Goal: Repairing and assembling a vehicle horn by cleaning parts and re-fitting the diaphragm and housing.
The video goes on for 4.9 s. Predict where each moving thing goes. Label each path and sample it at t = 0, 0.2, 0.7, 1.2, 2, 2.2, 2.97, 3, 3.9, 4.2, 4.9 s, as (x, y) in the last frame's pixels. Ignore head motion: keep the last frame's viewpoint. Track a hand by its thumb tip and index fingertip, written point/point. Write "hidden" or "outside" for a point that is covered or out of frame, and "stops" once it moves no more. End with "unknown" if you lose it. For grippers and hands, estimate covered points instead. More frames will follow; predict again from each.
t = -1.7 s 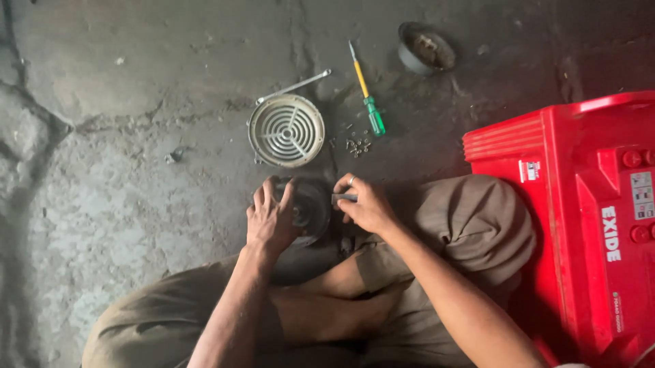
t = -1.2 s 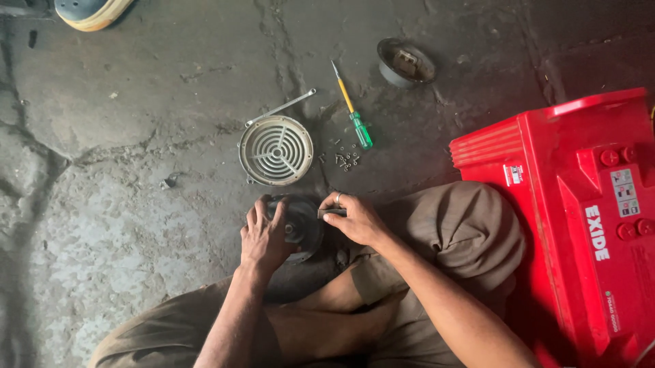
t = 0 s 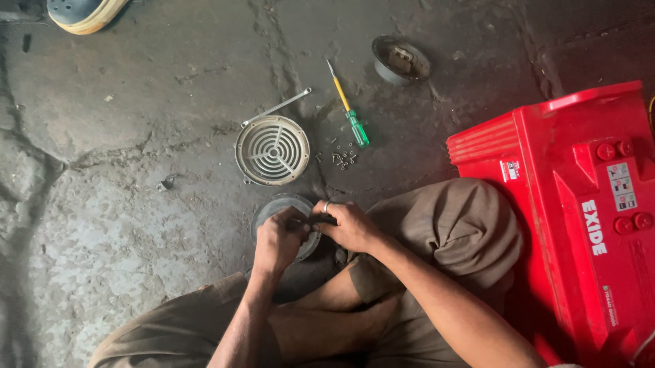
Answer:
small folded piece of sandpaper: (310, 221) (306, 225) (306, 212) (308, 212) (306, 216) (300, 202) (310, 219) (311, 223) (307, 207) (305, 206) (297, 218)
left hand: (305, 227)/(305, 220) (300, 227)/(302, 220) (274, 218)/(270, 201) (310, 263)/(285, 194) (309, 261)/(283, 194) (310, 258)/(284, 193) (309, 257)/(283, 192) (309, 257)/(283, 193) (309, 252)/(282, 193) (312, 257)/(280, 194) (305, 260)/(265, 203)
right hand: (315, 227)/(313, 216) (310, 231)/(304, 213) (304, 221)/(299, 211) (307, 219)/(302, 212) (306, 222)/(306, 216) (302, 209)/(305, 207) (309, 221)/(310, 219) (310, 224)/(311, 222) (308, 216)/(310, 213) (307, 211)/(310, 211) (304, 225)/(301, 217)

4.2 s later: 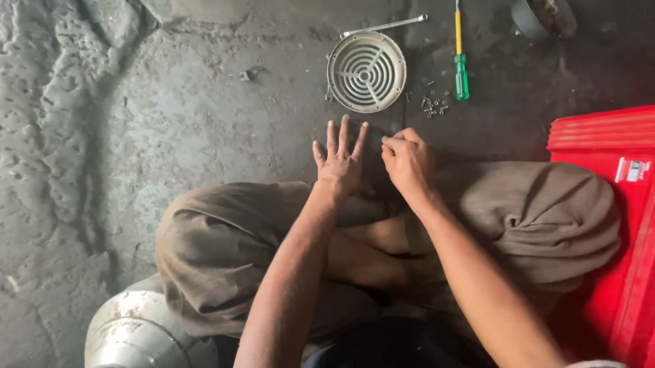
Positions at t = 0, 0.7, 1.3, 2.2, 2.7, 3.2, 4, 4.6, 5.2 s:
small folded piece of sandpaper: (386, 142) (375, 152) (379, 151) (380, 152) (378, 140) (379, 143) (387, 160) (379, 138) (398, 141)
left hand: (374, 195)/(364, 123) (366, 197)/(346, 127) (367, 189)/(345, 123) (368, 189)/(346, 120) (370, 177)/(339, 116) (368, 182)/(344, 116) stops
right hand: (386, 148)/(389, 150) (380, 161)/(379, 152) (375, 157)/(377, 155) (382, 165)/(380, 158) (381, 156)/(376, 147) (385, 159)/(376, 145) (385, 160)/(382, 158) (384, 158)/(374, 148) (398, 164)/(390, 159)

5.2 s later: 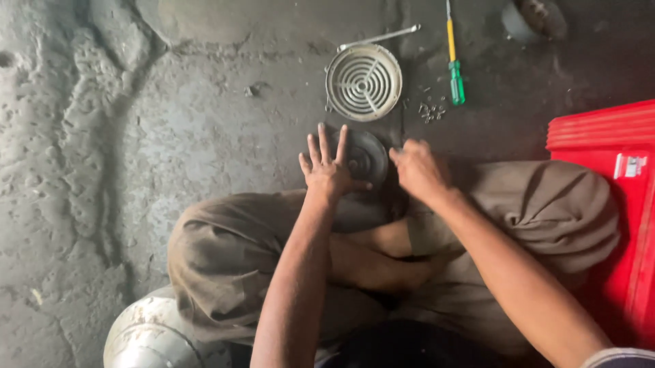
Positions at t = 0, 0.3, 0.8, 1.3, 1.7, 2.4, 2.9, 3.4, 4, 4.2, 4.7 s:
round dark metal horn diaphragm: (355, 164) (353, 167) (347, 163) (366, 176) (363, 170) (361, 159) (360, 161) (366, 162) (365, 161) (366, 163) (364, 156)
small folded piece of sandpaper: (396, 150) (401, 153) (437, 148) (417, 167) (392, 164) (380, 161) (377, 154) (382, 157) (381, 156) (381, 168) (376, 151)
left hand: (370, 191)/(343, 126) (369, 193)/(343, 129) (360, 194)/(357, 144) (348, 168)/(357, 151) (351, 148)/(341, 146) (340, 139)/(334, 150) (341, 140)/(335, 154) (344, 140)/(336, 153) (343, 141)/(337, 155) (345, 140)/(336, 151) (341, 135)/(335, 149)
right hand: (398, 172)/(390, 167) (408, 164)/(403, 149) (459, 151)/(447, 148) (428, 164)/(420, 154) (378, 168)/(381, 166) (370, 158)/(380, 158) (373, 156)/(384, 158) (373, 150)/(383, 152) (374, 154)/(384, 155) stops

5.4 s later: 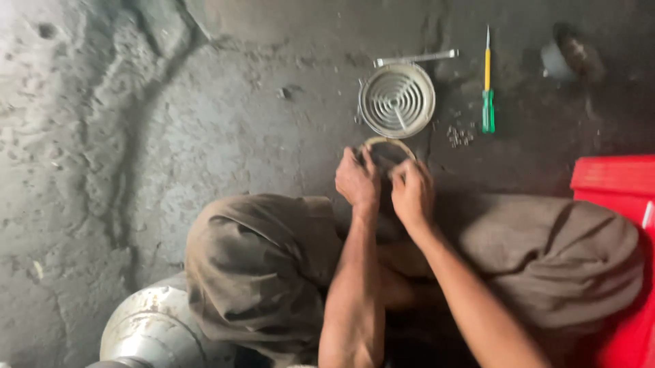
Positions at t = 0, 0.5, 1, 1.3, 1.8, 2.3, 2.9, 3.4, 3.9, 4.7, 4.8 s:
small folded piece of sandpaper: (395, 175) (384, 163) (388, 167) (386, 171) (381, 167) (387, 161) (395, 166) (376, 158) (396, 172) (403, 178) (398, 178)
right hand: (389, 169)/(395, 169) (383, 165)/(390, 167) (383, 165)/(387, 165) (381, 171)/(387, 170) (384, 168)/(392, 168) (382, 162)/(389, 159) (390, 168)/(397, 162) (376, 166)/(383, 159) (389, 173)/(404, 167) (388, 178)/(402, 180) (390, 175)/(404, 178)

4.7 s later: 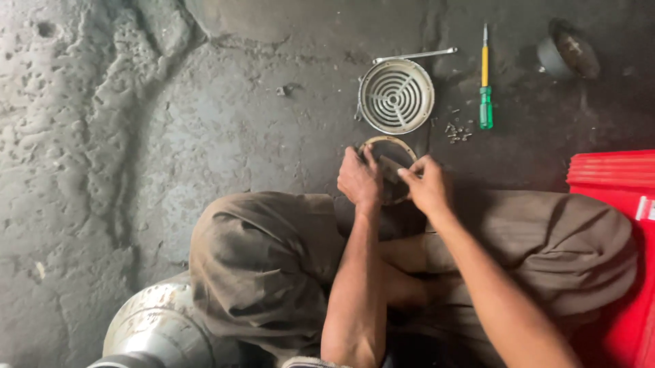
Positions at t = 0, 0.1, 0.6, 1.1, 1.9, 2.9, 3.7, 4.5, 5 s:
small folded piece of sandpaper: (410, 174) (405, 174) (402, 175) (402, 171) (396, 163) (391, 156) (385, 155) (401, 173) (385, 163)
left hand: (369, 146)/(359, 159) (368, 146)/(358, 160) (369, 145)/(359, 158) (369, 143)/(359, 156) (367, 141)/(357, 153) (365, 145)/(355, 156) (362, 144)/(353, 156) (368, 144)/(353, 146) (368, 143)/(355, 148)
right hand: (396, 174)/(410, 176) (398, 170)/(411, 174) (397, 169)/(410, 173) (395, 170)/(409, 175) (392, 164)/(406, 165) (381, 157)/(396, 159) (382, 157)/(398, 157) (390, 170)/(404, 169) (384, 166)/(395, 166)

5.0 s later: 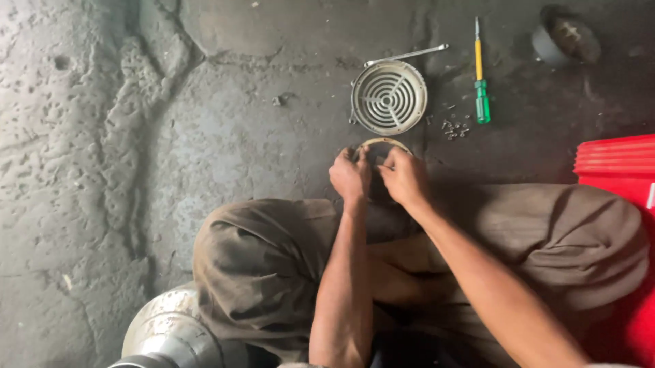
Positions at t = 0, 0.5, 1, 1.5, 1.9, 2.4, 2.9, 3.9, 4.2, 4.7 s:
small folded piece of sandpaper: (383, 165) (390, 170) (396, 174) (384, 168) (384, 169) (392, 170) (376, 161) (387, 160) (397, 163) (400, 176)
right hand: (382, 168)/(393, 167) (389, 173)/(401, 173) (387, 175)/(399, 173) (382, 171)/(392, 166) (382, 176)/(392, 168) (385, 175)/(394, 167) (378, 169)/(386, 160) (385, 167)/(398, 161) (390, 167)/(404, 163) (394, 172)/(409, 171)

